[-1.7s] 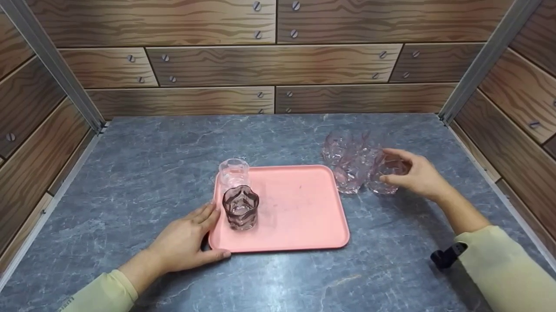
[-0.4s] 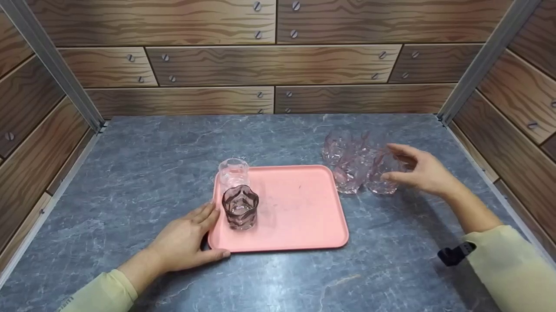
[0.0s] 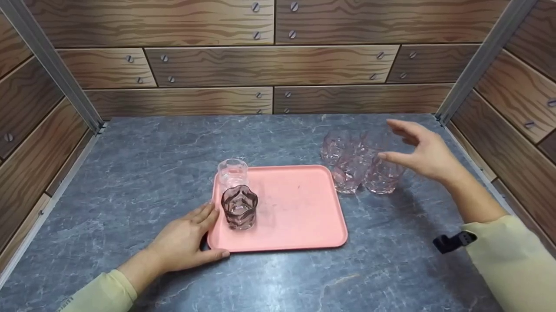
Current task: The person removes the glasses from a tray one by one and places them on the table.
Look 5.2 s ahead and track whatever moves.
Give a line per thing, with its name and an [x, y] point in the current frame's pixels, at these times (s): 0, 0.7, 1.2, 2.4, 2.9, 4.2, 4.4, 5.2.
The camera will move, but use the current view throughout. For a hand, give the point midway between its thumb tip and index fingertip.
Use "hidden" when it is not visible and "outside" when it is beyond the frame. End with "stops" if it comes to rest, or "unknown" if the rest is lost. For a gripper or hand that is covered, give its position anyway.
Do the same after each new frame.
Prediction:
dark smoky glass: [240, 207] [240, 207] [240, 207] [240, 208] [245, 209] [329, 192] [340, 193] [362, 199]
right hand: [387, 144] [315, 163] [269, 191] [246, 202] [249, 204] [333, 190] [344, 191] [365, 197]

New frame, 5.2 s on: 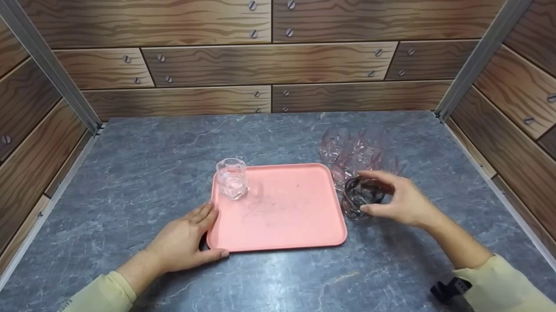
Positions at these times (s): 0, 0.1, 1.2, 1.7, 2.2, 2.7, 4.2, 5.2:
right hand: [365, 195] [364, 196] [364, 199] [365, 200] [367, 194] [340, 172] [234, 173] [238, 181]

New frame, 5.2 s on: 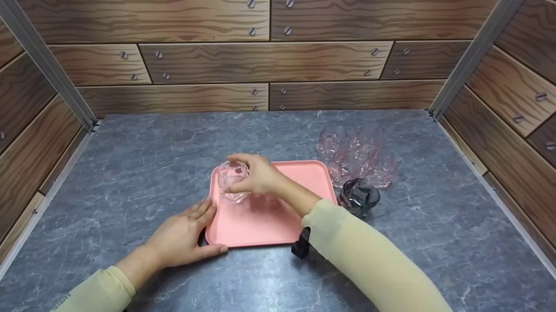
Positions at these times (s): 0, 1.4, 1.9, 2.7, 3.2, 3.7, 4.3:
clear colorless glass: [235, 181] [318, 155] [358, 158] [408, 177] [404, 191] [400, 197] [396, 201]
right hand: [237, 178] [320, 153] [363, 154] [405, 170] [403, 185] [399, 193] [395, 197]

